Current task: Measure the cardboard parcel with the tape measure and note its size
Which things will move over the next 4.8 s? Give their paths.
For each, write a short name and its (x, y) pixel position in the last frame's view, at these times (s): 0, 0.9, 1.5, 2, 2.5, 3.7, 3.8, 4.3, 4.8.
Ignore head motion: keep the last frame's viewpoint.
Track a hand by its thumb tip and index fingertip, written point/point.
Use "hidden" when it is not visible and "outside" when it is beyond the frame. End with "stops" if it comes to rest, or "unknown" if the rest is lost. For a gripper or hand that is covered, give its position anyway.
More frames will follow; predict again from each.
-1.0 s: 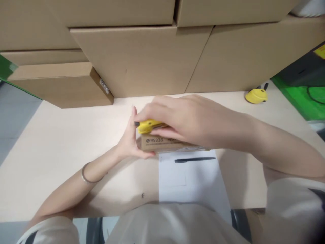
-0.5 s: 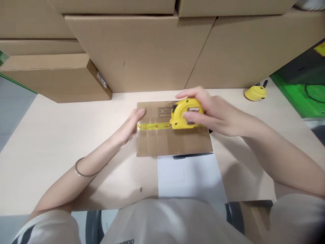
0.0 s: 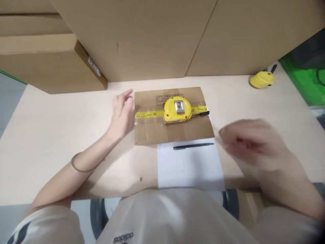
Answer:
black pen: (193, 146) (214, 169) (220, 168) (219, 168) (220, 169) (220, 171) (221, 169) (216, 160) (214, 164)
left hand: (129, 104)/(131, 91) (161, 176)/(173, 176) (161, 174)/(175, 175) stops
right hand: (212, 140)/(211, 142) (181, 162)/(186, 161) (188, 164)/(192, 169) (188, 164)/(193, 169) (187, 164)/(191, 169) (187, 166)/(193, 170) (187, 165)/(193, 169) (182, 159)/(189, 163) (184, 161)/(192, 167)

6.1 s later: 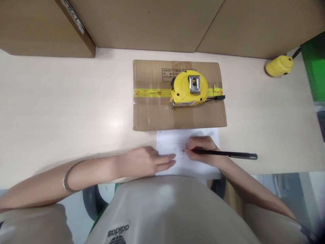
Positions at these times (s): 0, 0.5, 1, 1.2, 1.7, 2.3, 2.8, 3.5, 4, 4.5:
yellow tape measure with metal clip and black strap: (189, 88) (189, 88) (189, 88) (189, 88) (189, 88) (189, 88) (189, 88) (185, 91) (141, 81) (258, 83)
black pen: (221, 153) (221, 158) (216, 155) (219, 155) (221, 158) (216, 156) (203, 146) (191, 140) stops
left hand: (157, 160)/(173, 162) (158, 162)/(173, 162) (157, 162)/(173, 162) (158, 162)/(173, 162) (158, 161)/(173, 162) (158, 161)/(173, 162) (158, 163)/(174, 163) (142, 90)/(145, 72) (106, 68)/(141, 71) (137, 86)/(146, 75)
right hand: (185, 149)/(194, 155) (185, 149)/(194, 157) (184, 150)/(193, 156) (184, 150)/(192, 156) (185, 150)/(196, 157) (184, 151)/(192, 156) (196, 147)/(211, 151) (184, 105)/(187, 75) (141, 91)/(133, 67) (242, 96)/(244, 80)

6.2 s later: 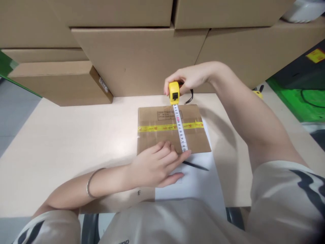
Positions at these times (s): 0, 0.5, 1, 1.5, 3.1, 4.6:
small cardboard parcel with yellow tape stripe: (172, 129) (172, 129) (169, 126) (183, 128) (181, 129) (170, 124)
yellow tape measure with metal clip and black strap: (174, 91) (191, 147) (219, 115) (219, 95) (171, 111) (170, 124)
black pen: (193, 165) (193, 165) (193, 165) (193, 165) (193, 165) (220, 186)
left hand: (182, 177)/(189, 152) (166, 171)/(171, 166) (138, 112)/(150, 111) (151, 155)/(138, 113) (151, 155)/(135, 113) unknown
right hand: (171, 93)/(167, 90) (197, 144)/(179, 146) (216, 121)/(212, 119) (209, 111)/(212, 73) (173, 120)/(161, 104) (209, 170)/(208, 176)

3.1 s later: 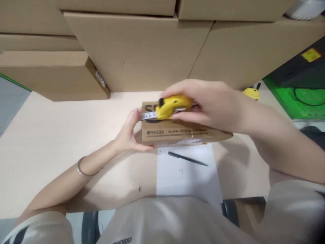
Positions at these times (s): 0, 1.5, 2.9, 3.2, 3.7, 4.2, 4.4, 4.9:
small cardboard parcel with yellow tape stripe: (183, 126) (170, 124) stops
yellow tape measure with metal clip and black strap: (174, 106) (172, 121) stops
black pen: (188, 159) (221, 181) (213, 179) (215, 180) (212, 172) stops
right hand: (178, 115)/(165, 99) (210, 166)/(209, 172) (186, 173)/(188, 178) (185, 173)/(189, 177) (181, 164)/(187, 169) (180, 164)/(187, 170) (180, 164)/(187, 170) (180, 167)/(188, 173)

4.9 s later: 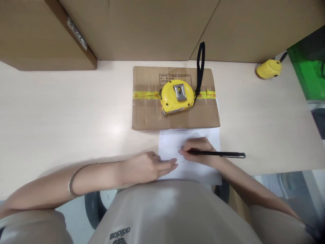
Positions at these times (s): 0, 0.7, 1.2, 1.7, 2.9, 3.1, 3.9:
yellow tape measure with metal clip and black strap: (177, 96) (177, 96) (177, 96) (177, 96) (194, 86) (190, 87) (173, 90)
black pen: (213, 153) (212, 154) (212, 153) (185, 154) (182, 131) stops
right hand: (181, 149)/(189, 156) (181, 151)/(190, 157) (181, 152)/(190, 158) (207, 150)/(201, 150) (188, 97)/(189, 80) unknown

